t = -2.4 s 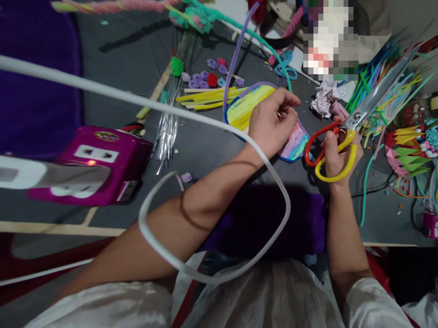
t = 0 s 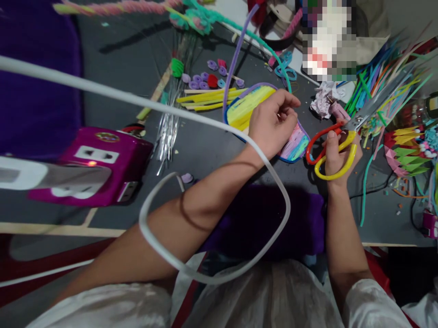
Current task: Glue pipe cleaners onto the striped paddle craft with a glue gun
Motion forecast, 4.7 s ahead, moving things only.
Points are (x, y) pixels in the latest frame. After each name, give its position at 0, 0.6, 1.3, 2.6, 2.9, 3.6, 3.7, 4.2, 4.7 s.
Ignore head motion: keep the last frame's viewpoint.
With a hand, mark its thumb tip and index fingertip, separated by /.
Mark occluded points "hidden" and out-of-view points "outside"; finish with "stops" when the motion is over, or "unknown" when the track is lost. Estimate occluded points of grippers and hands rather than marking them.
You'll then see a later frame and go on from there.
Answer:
scissors with red and yellow handles: (348, 130) (340, 133) (337, 131) (390, 152) (427, 166) (375, 170) (370, 171) (375, 171) (375, 171)
left hand: (295, 115)/(301, 109) (292, 116)/(303, 108) (290, 116)/(300, 108) (249, 63)/(244, 59) (209, 54)/(189, 31) outside outside (246, 80)/(252, 75) (274, 96)/(280, 94)
right hand: (331, 132)/(335, 122) (323, 137)/(329, 121) (320, 137)/(326, 119) (381, 143)/(378, 141) (404, 159)/(409, 158) unknown

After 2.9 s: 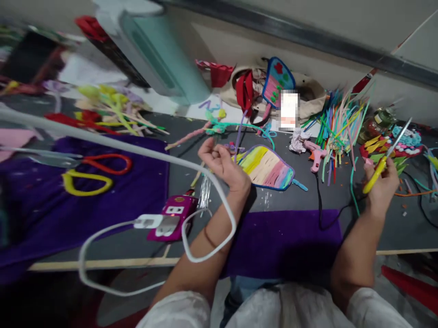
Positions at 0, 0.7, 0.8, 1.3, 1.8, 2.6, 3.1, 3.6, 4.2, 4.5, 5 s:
scissors with red and yellow handles: (385, 160) (363, 175) stops
striped paddle craft: (267, 169) (267, 169) (267, 169) (267, 169) (267, 169) (267, 169) (287, 171) (285, 155) (256, 153) (227, 139) (259, 180)
left hand: (218, 147)/(209, 140) (196, 138)/(188, 134) (195, 138)/(188, 135) (241, 148)/(244, 144) (257, 152)/(262, 148) (248, 152)/(250, 147) (274, 147)/(277, 140) (295, 161)/(292, 147) (254, 128)/(250, 133) (187, 106)/(189, 122) (213, 143)/(222, 151)

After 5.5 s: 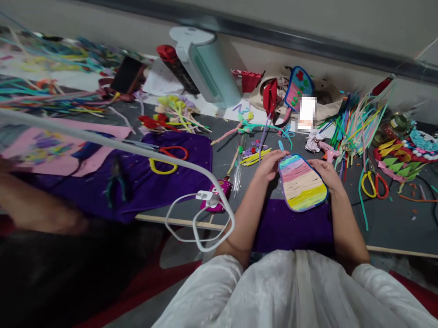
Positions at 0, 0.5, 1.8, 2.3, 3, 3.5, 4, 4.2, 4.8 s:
striped paddle craft: (301, 183) (300, 184) (293, 177) (291, 163) (291, 161) (293, 161) (290, 155) (288, 158) (279, 174)
right hand: (311, 161)/(305, 164) (306, 167)/(304, 166) (313, 161)/(309, 162) (316, 160)/(313, 164) (310, 165)/(312, 160) (315, 162)/(317, 159) (317, 164)/(318, 162) (318, 169)/(315, 166) (295, 199)/(288, 181)

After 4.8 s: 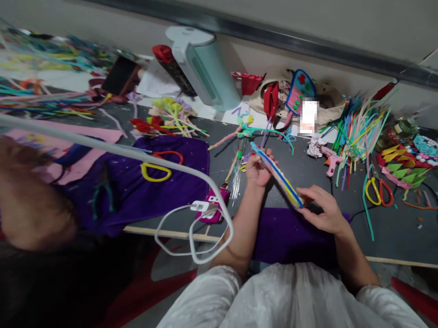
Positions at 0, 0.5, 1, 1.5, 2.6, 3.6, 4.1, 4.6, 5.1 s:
striped paddle craft: (282, 181) (295, 192) (295, 192) (295, 192) (294, 191) (295, 192) (293, 193) (295, 188) (294, 188)
long purple pipe cleaner: (265, 137) (265, 137) (265, 137) (265, 137) (265, 137) (265, 137) (261, 132) (341, 154) (345, 156)
left hand: (263, 155)/(262, 155) (282, 165)/(280, 162) (284, 166)/(284, 162) (284, 165)/(283, 161) (281, 157)/(285, 161) (283, 160)/(284, 162) stops
right hand: (299, 209)/(294, 192) (318, 173)/(309, 171) (312, 177)/(307, 175) (310, 178)/(306, 177) (350, 181)/(348, 184) (262, 136)/(262, 137) (263, 113)/(268, 111) (352, 145)/(352, 151) (348, 150)/(348, 156)

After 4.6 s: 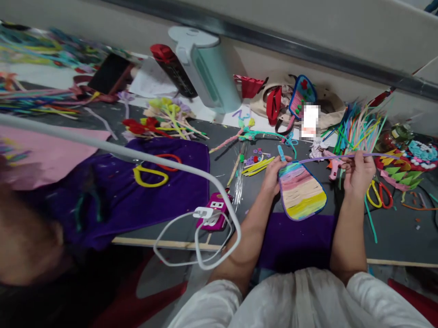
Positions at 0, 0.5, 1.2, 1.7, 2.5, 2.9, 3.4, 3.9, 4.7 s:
long purple pipe cleaner: (346, 157) (350, 159) (350, 160) (349, 178) (347, 177) (348, 179) (346, 189) (347, 181) (327, 170)
right hand: (358, 148)/(357, 155) (354, 153)/(353, 159) (352, 154)/(352, 159) (309, 165)/(309, 164) (308, 165)/(307, 168) (307, 166)/(306, 168) (306, 167)/(304, 170) (308, 167)/(307, 165) (300, 167)/(297, 166)

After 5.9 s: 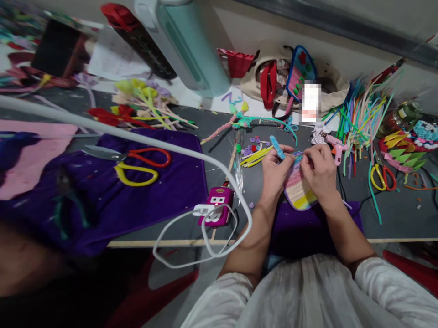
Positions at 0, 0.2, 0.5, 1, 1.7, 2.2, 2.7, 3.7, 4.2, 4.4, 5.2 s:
left hand: (294, 157)/(292, 152) (294, 157)/(292, 152) (293, 155)/(290, 152) (293, 156)/(289, 151) (295, 158)/(293, 153) (294, 157)/(292, 152) (295, 156)/(291, 151) (293, 154)/(292, 151) (300, 160)/(296, 154) (301, 160)/(296, 155) (302, 161)/(296, 161)
right hand: (307, 156)/(300, 158) (306, 156)/(301, 160) (307, 156)/(302, 156) (307, 160)/(306, 163) (306, 155)/(302, 159) (306, 156)/(302, 158) (310, 161)/(308, 166) (308, 160)/(307, 162) (316, 161)/(310, 164) (313, 161)/(308, 158) (314, 165)/(304, 161)

